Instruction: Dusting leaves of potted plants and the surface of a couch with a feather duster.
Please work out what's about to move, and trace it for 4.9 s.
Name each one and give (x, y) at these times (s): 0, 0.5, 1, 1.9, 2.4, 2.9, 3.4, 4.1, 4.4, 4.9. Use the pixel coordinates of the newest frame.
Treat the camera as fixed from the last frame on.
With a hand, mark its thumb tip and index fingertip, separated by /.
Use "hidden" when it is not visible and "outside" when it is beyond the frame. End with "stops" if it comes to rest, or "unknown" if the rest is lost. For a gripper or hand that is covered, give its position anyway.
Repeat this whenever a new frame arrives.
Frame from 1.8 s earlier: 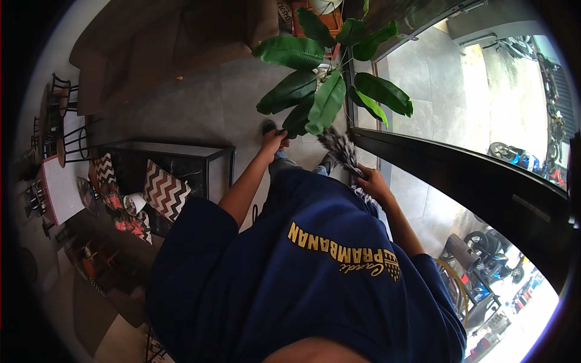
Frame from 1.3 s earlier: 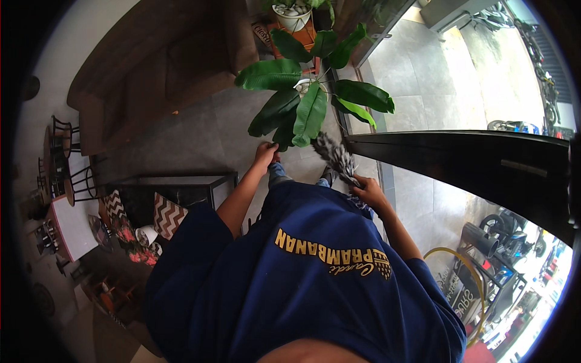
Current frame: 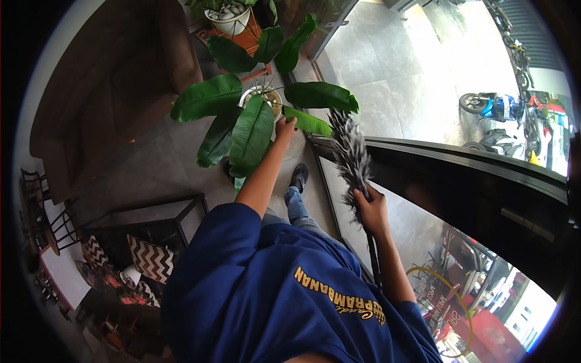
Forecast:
black and grey feather duster: (354, 168) (330, 161) (340, 152) (335, 142) (337, 138) (335, 82) (313, 94) (291, 74) (311, 88) (238, 45)
left hand: (296, 117)/(295, 117) (290, 119)/(288, 120) (298, 117)/(287, 114) (292, 104)/(306, 77) (276, 89)/(279, 71) (265, 124)/(265, 107) (253, 149)/(251, 131) (241, 155)/(245, 137) (228, 150)/(230, 129) (204, 106)/(203, 90)
right hand: (355, 191)/(355, 186) (332, 177)/(329, 177) (342, 181)/(348, 169) (339, 180)/(346, 164) (345, 174)/(340, 171) (331, 105)/(329, 108) (313, 109)/(320, 111) (296, 92)/(303, 91) (301, 125)/(300, 125) (231, 76)/(237, 72)

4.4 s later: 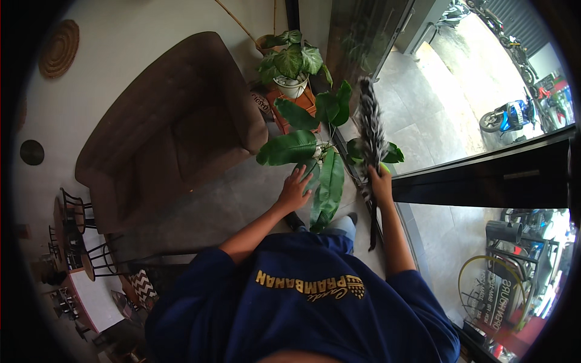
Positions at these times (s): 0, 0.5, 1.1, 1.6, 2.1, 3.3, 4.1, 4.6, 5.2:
black and grey feather duster: (371, 138) (312, 107) (310, 105) (293, 117) (291, 118) (295, 106) (293, 124) (279, 120) (263, 110)
left hand: (309, 191)/(311, 174) (285, 156)/(283, 143) (263, 135)/(260, 127) (273, 99)/(272, 94) (278, 88)/(280, 88) (278, 82)/(278, 75) (283, 85)/(282, 80) (294, 87)/(284, 74) (288, 83)/(270, 73)
right hand: (368, 166)/(366, 167) (310, 132)/(313, 129) (308, 126)/(312, 122) (291, 142)/(301, 139) (286, 138)/(295, 134) (276, 119)/(286, 118) (282, 143)/(286, 141) (276, 136)/(281, 132) (265, 103)/(271, 106)

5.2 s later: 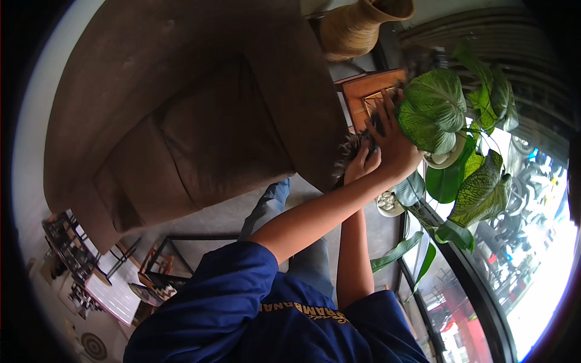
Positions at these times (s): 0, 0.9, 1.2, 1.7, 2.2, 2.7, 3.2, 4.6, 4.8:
black and grey feather duster: (356, 150) (405, 225) (396, 207) (379, 172) (361, 203) (351, 157) (344, 137) stops
left hand: (427, 142)/(401, 96) (415, 141)/(396, 96) (415, 137)/(410, 126) (411, 131)/(408, 114) (411, 131)/(407, 112) (413, 131)/(402, 102) (423, 147)/(401, 99) (407, 127)/(404, 121) (401, 125)/(400, 118)
right hand: (365, 143)/(370, 142) (397, 285)/(409, 272) (393, 257)/(402, 243) (375, 205)/(373, 202) (354, 248)/(358, 237) (348, 174)/(348, 170) (347, 170)/(351, 164) (357, 162)/(358, 166) (354, 163)/(354, 167)

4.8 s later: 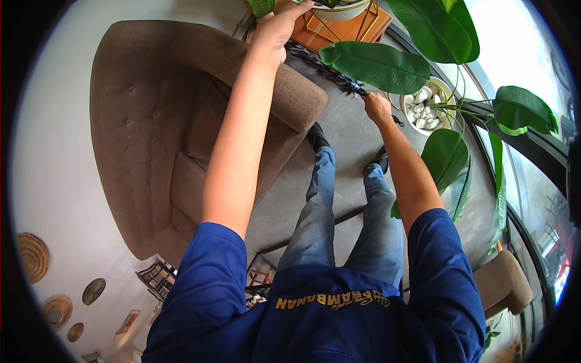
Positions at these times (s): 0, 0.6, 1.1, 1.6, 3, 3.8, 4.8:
black and grey feather duster: (334, 76) (350, 97) (356, 117) (348, 92) hidden hidden hidden
left hand: (300, 12)/(301, 10) (315, 2)/outside (325, 56)/(312, 41) (311, 48)/(305, 54) (330, 73)/(330, 75) (345, 74)/(341, 78) (302, 65)/(290, 62)
right hand: (360, 94)/(367, 99) (358, 123)/(363, 129) (335, 141)/(330, 148) (335, 99)/(329, 102) (414, 82)/(422, 72) (428, 42)/(430, 33) (439, 38)/(436, 30)

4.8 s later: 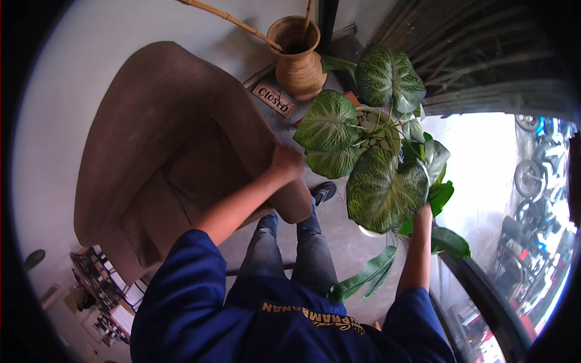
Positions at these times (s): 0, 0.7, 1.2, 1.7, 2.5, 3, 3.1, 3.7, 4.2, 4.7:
black and grey feather duster: hidden (320, 229) (262, 106) (278, 107) (316, 104) (278, 112) (266, 120) (335, 233) (353, 204) (345, 251)
left hand: (303, 167)/(294, 158) (260, 93)/(255, 93) (258, 94)/(256, 78) (256, 96)/(256, 82) (256, 98)/(257, 84) (255, 97)/(256, 84) (254, 95)/(256, 82) (264, 177)/(258, 159) (327, 240)/(327, 228) (327, 213)/(325, 204)
right hand: (406, 188)/(408, 179) (349, 308)/(349, 312) (264, 134)/(254, 146) (262, 127)/(261, 133) (296, 111)/(294, 109) (269, 129)/(263, 130) (259, 146)/(246, 148) (315, 286)/(315, 286) (333, 269)/(333, 269) (341, 263)/(341, 263)

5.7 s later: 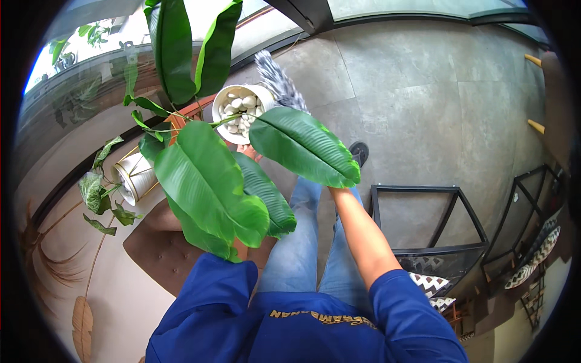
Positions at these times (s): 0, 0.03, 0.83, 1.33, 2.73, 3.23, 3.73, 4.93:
black and grey feather duster: (283, 89) (286, 92) (296, 95) (241, 81) (251, 97) (301, 113) (307, 123) (332, 152)
left hand: (252, 144)/(241, 138) (253, 143)/(242, 137) (268, 146)/(257, 143) (272, 141)/(251, 143) (363, 169)/(344, 173) (387, 177)/(368, 182) (397, 170)/(379, 176) (344, 223)/(332, 215)
right hand: (318, 157)/(315, 149) (319, 156)/(317, 148) (337, 142)/(338, 137) (314, 36)/(315, 34) (371, 92)/(374, 89) (403, 94)/(408, 89) (364, 128)/(367, 124) (447, 64)/(448, 48)

